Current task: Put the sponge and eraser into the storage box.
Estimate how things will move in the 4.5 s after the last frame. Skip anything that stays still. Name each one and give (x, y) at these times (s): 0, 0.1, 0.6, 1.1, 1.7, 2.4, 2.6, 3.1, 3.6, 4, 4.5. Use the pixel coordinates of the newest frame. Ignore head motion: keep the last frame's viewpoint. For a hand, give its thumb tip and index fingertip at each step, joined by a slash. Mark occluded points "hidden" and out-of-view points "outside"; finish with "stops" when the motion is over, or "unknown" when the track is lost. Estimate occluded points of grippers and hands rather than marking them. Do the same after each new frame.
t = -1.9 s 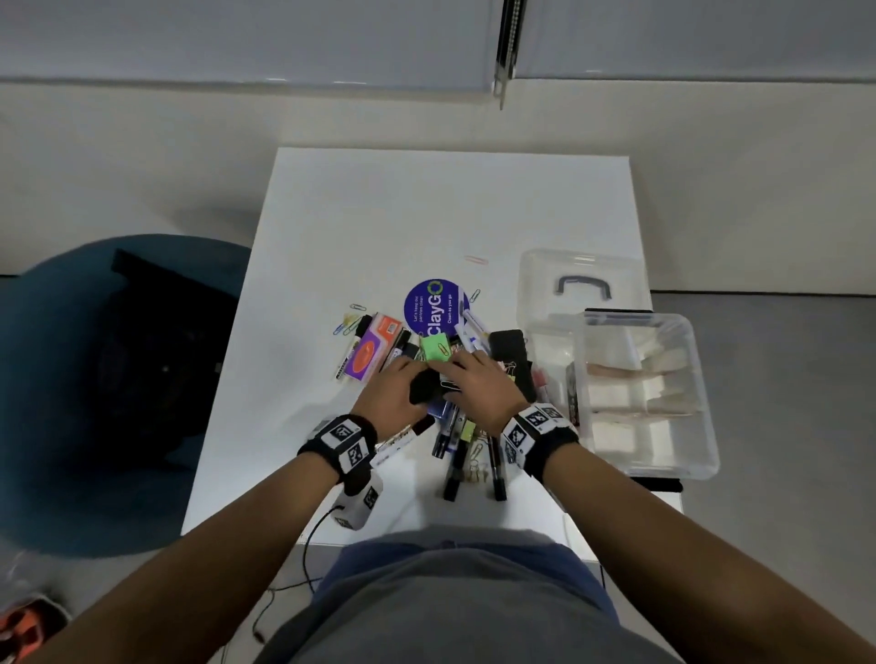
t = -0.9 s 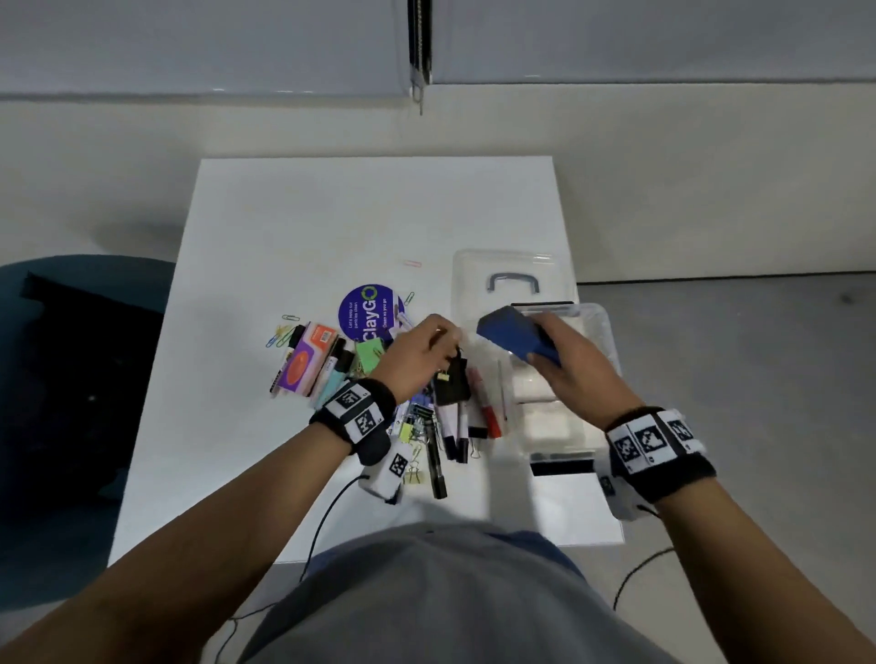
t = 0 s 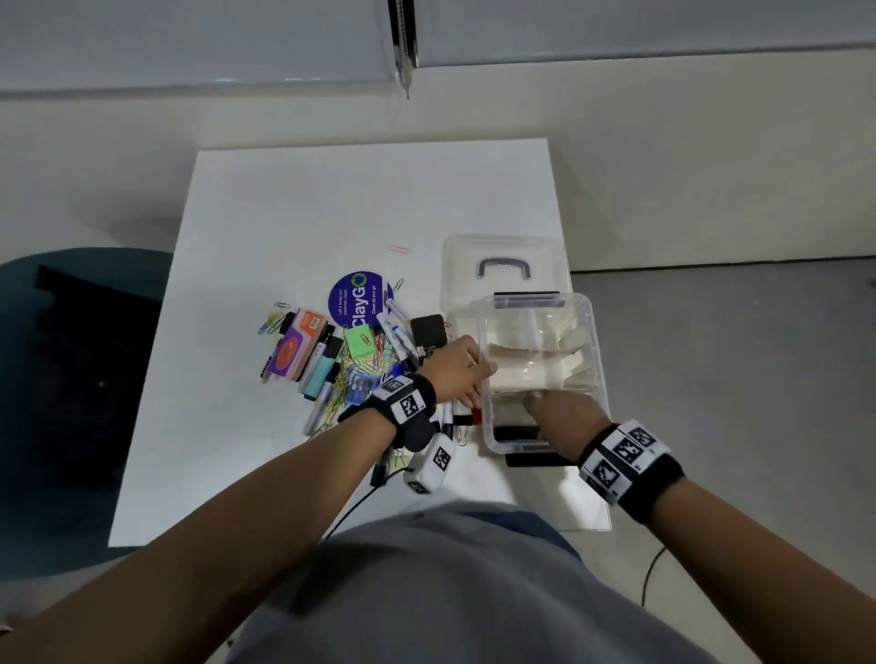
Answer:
yellow sponge eraser with black felt: (430, 334) (430, 334) (430, 334) (431, 363) (394, 363) (404, 352) (392, 342) (394, 339) (483, 353) (521, 427) (523, 436)
eraser in orange and purple sleeve: (296, 344) (296, 344) (296, 344) (296, 344) (296, 344) (307, 332) (308, 334) (306, 348) (421, 351) (494, 356) (495, 375)
left hand: (496, 365)/(480, 367) (496, 367)/(481, 369) (490, 358)/(479, 364) (421, 370)/(429, 333) (396, 353)/(384, 322) (304, 345)/(306, 319) (306, 360)/(292, 324) (289, 350)/(287, 342) (403, 345)/(408, 329) (478, 357)/(481, 340) (480, 379)/(485, 358)
right hand: (544, 417)/(535, 407) (542, 423)/(532, 423) (518, 426)/(520, 428) (442, 363)/(441, 365) (399, 365)/(410, 364) (389, 367)/(408, 361) (385, 371)/(408, 352) (381, 368)/(399, 356) (468, 354)/(478, 331) (534, 437)/(502, 403) (542, 449)/(525, 437)

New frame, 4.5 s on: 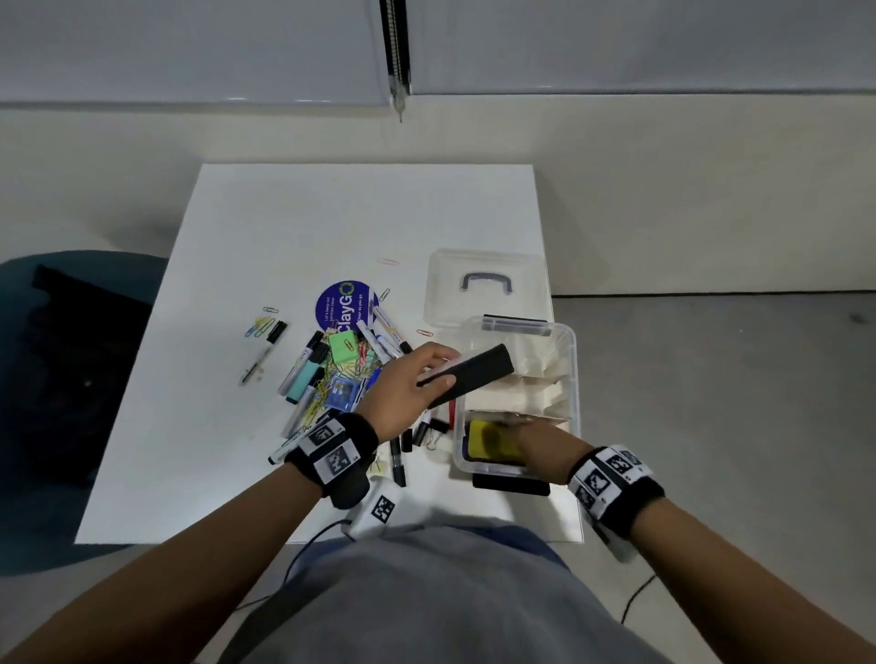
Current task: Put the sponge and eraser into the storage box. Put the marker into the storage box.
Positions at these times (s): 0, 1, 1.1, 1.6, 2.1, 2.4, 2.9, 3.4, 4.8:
eraser in orange and purple sleeve: (468, 375) (495, 444) (489, 441) hidden hidden hidden (489, 438) stops
teal highlighter and white marker bunch: (304, 370) (304, 370) (304, 370) (304, 370) (308, 368) (312, 366) (369, 338) (469, 370) (479, 398)
bunch of white markers with blue and black caps: (382, 335) (382, 335) (382, 335) (382, 335) (380, 339) (386, 346) (453, 349) (511, 398) (522, 397)
left hand: (451, 376)/(457, 357) (466, 382)/(460, 335) (459, 378)/(453, 333) (344, 371)/(348, 362) (298, 397)/(284, 378) (302, 389)/(289, 380) (343, 354)/(351, 345) (419, 376)/(445, 358) (308, 428)/(301, 412)
right hand: (514, 452)/(499, 441) (538, 443)/(520, 421) (527, 442)/(508, 418) (412, 393)/(407, 400) (380, 364)/(392, 335) (390, 362)/(400, 349) (456, 367)/(450, 352) (527, 392)/(522, 372) (350, 394)/(372, 367)

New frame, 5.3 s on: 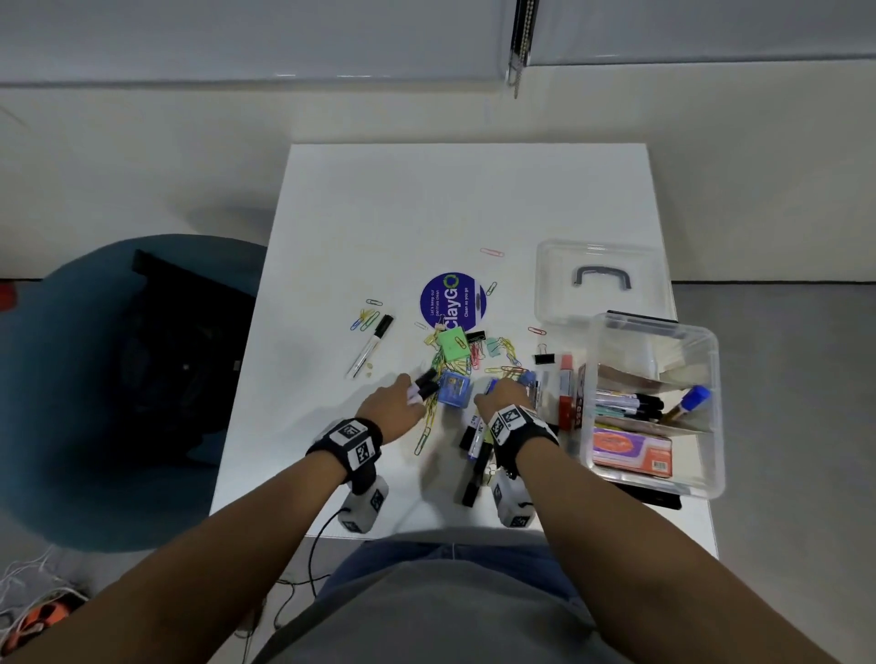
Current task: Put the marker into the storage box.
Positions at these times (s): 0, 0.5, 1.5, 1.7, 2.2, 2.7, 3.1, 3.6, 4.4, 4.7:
pair of white markers with black caps: (420, 389) (476, 351) (656, 395) (666, 408) hidden hidden hidden hidden hidden hidden
white markers, one blue-capped and one black-capped: (476, 429) (515, 384) (697, 407) (699, 412) (700, 388) (660, 402) (632, 412) (632, 412) hidden hidden
white marker with black cap and yellow label: (370, 346) (370, 346) (370, 346) (370, 346) (370, 346) (370, 346) (375, 337) (428, 367) (475, 390) (467, 377)
black marker with yellow label: (478, 474) (478, 474) (478, 474) (478, 474) (478, 474) (478, 474) (478, 474) (478, 474) (470, 411) (448, 418)
bunch of grey-white markers: (530, 425) (530, 425) (530, 425) (530, 425) (530, 425) (530, 425) (526, 461) (540, 382) (614, 398) (620, 398)
left hand: (420, 404)/(409, 398) (481, 371)/(472, 363) (638, 401)/(634, 383) (643, 400)/(631, 395) (630, 372)/(639, 351) (516, 354)/(512, 358) (373, 364)/(363, 343) (422, 391)/(415, 379) (476, 423)/(458, 392) (471, 408)/(466, 371)
right hand: (480, 399)/(487, 402) (514, 365)/(529, 377) (728, 403)/(709, 390) (717, 408)/(705, 395) (734, 384)/(725, 374) (619, 381)/(614, 386) (522, 413)/(540, 393) (528, 407)/(523, 410) (631, 406)/(611, 374) (603, 391)/(580, 384)

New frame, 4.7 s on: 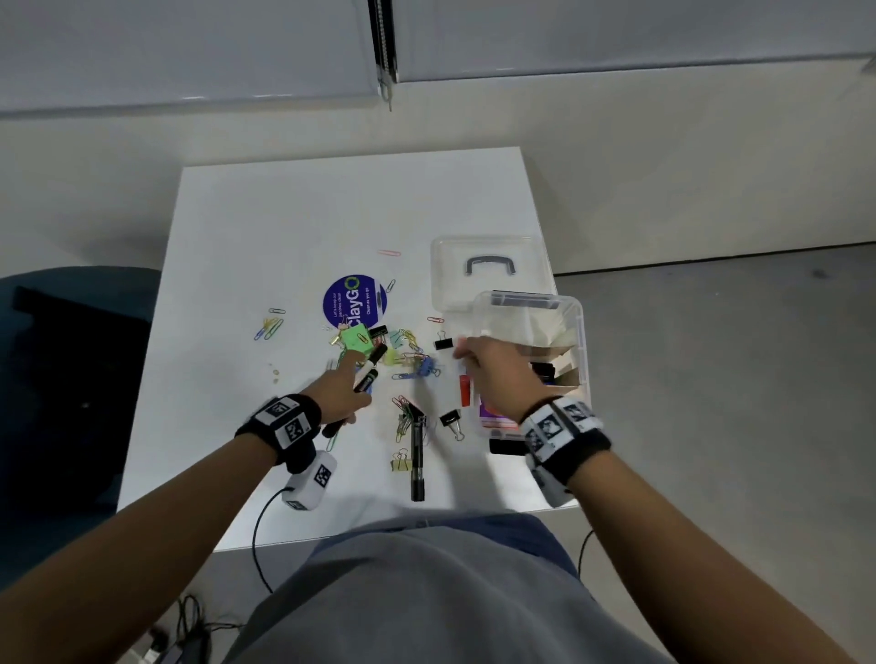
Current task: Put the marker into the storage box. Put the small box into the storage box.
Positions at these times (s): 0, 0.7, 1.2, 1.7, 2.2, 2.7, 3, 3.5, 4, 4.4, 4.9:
small green box: (356, 338) (356, 338) (356, 338) (356, 338) (356, 338) (356, 338) (356, 338) (356, 338) (356, 338) (350, 342) (363, 358)
white marker with black cap and yellow label: (367, 368) (407, 406) (425, 399) (465, 317) (553, 295) (553, 338) (541, 349) (527, 345) (514, 341) (504, 338) hidden
black marker: (418, 459) (418, 459) (414, 459) (450, 382) (598, 327) (600, 324) (603, 315) (519, 363) (511, 349) (505, 337) (505, 337)
red marker: (464, 382) (451, 346) (491, 341) (515, 361) stops
left hand: (366, 394)/(361, 362) (405, 430)/(391, 430) (423, 418)/(407, 417) (473, 340)/(470, 336) (555, 315)/(552, 314) (538, 347)/(528, 338) (521, 359)/(523, 337) (496, 345)/(476, 339) (422, 331)/(412, 339) (375, 396)/(364, 370) (360, 401)/(345, 394)
right hand: (476, 359)/(458, 356) (429, 361)/(456, 340) (515, 340)/(504, 329) (521, 321)/(518, 325) (591, 339)/(587, 330) (602, 339)/(595, 335) (609, 335)/(599, 328) (549, 362)/(537, 355) (476, 363)/(462, 358) (370, 354)/(354, 328) (361, 362)/(354, 332)

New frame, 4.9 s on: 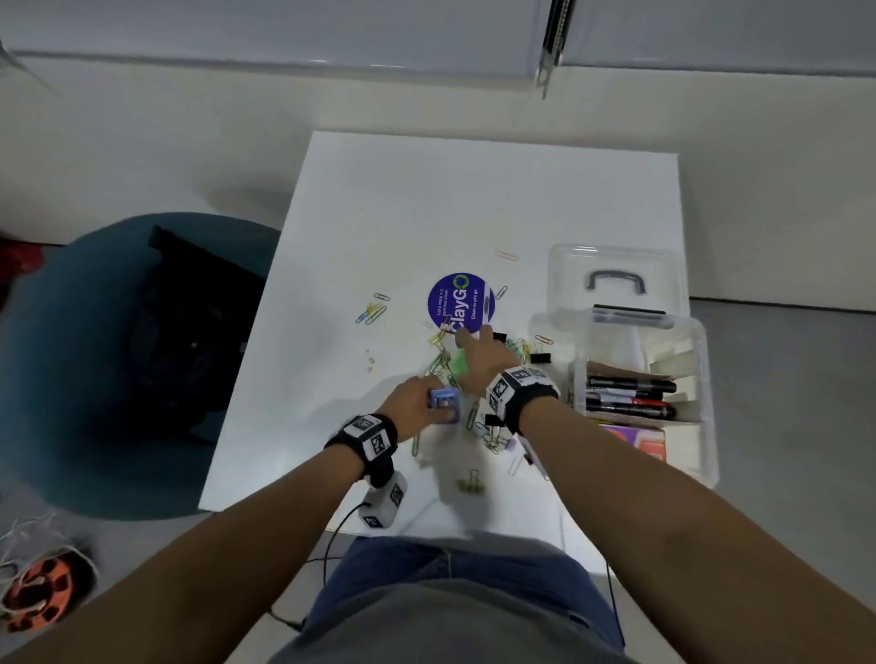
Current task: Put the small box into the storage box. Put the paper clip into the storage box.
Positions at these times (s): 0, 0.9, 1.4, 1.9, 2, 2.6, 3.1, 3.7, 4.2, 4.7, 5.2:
small green box: (460, 364) (573, 322) (656, 344) (596, 440) (594, 441) (635, 446) stops
small blue box: (445, 403) (546, 329) (646, 334) (626, 386) (622, 395) (604, 444) stops
black binder clip: (542, 460) (542, 460) (542, 460) (542, 460) (542, 460) (542, 460) hidden hidden hidden hidden (493, 397)
left hand: (457, 416)/(442, 404) (552, 319)/(539, 312) (651, 324)/(659, 319) (596, 364)/(580, 363) (596, 364)/(579, 368) (546, 366)/(537, 373) (502, 403)/(509, 382) (473, 378)/(462, 380) (461, 384)/(464, 386) (471, 381)/(464, 398) (465, 378)/(454, 378)
right hand: (464, 374)/(461, 339) (594, 321)/(595, 321) (688, 342)/(682, 325) (618, 439)/(611, 426) (617, 439)/(611, 426) (679, 454)/(656, 430) (521, 459)/(529, 434) (528, 411)/(534, 393) (518, 397)/(513, 395) (491, 406)/(509, 393) (494, 399)/(504, 391)

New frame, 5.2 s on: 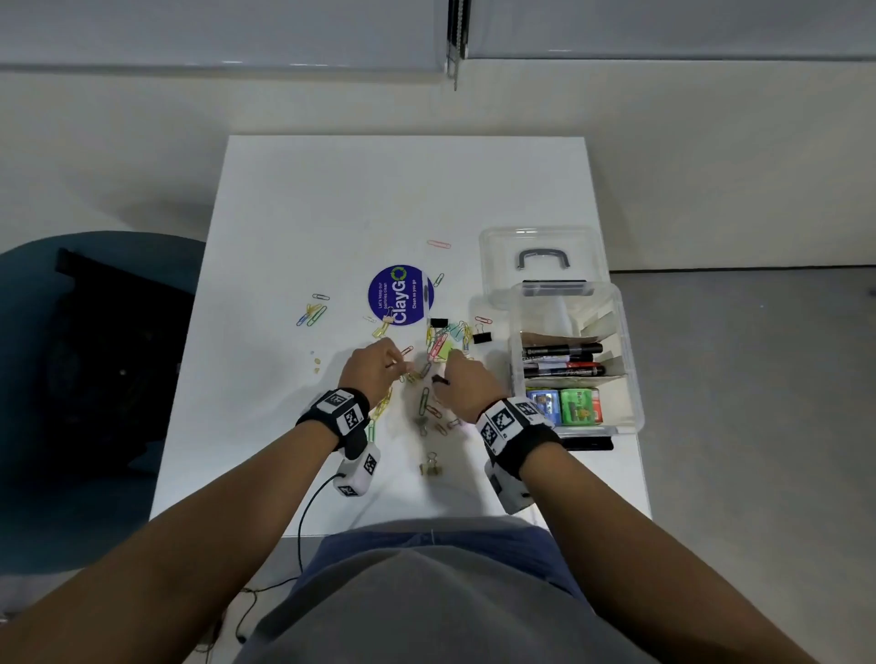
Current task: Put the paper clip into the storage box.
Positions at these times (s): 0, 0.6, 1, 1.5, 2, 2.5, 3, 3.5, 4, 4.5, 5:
black binder clip: (441, 379) (531, 323) (531, 323) (531, 323) (531, 323) (531, 323) (531, 323) (531, 323) (531, 323) hidden hidden
black binder clip: (482, 337) (482, 337) (478, 332) (472, 326) (567, 304) hidden hidden hidden hidden hidden hidden
yellow binder clip: hidden hidden hidden hidden hidden hidden (402, 340) (383, 325) (378, 330) (488, 299) (530, 319)
left hand: (410, 364)/(400, 365) (439, 355)/(428, 360) (457, 322)/(447, 328) (454, 330)/(461, 327) (527, 299)/(532, 299) (447, 352)/(444, 334) (414, 344)/(417, 328) (386, 332)/(373, 323) (377, 336)/(369, 333) (505, 298)/(497, 294) (504, 297)/(507, 274)
right hand: (439, 378)/(449, 371) (538, 313)/(534, 301) (462, 343)/(465, 340) (488, 333)/(479, 326) (579, 310)/(569, 302) (464, 343)/(478, 328) (464, 326)/(484, 315) (459, 312)/(469, 299) (436, 310)/(449, 323) (550, 288)/(544, 284) (549, 278)/(538, 263)

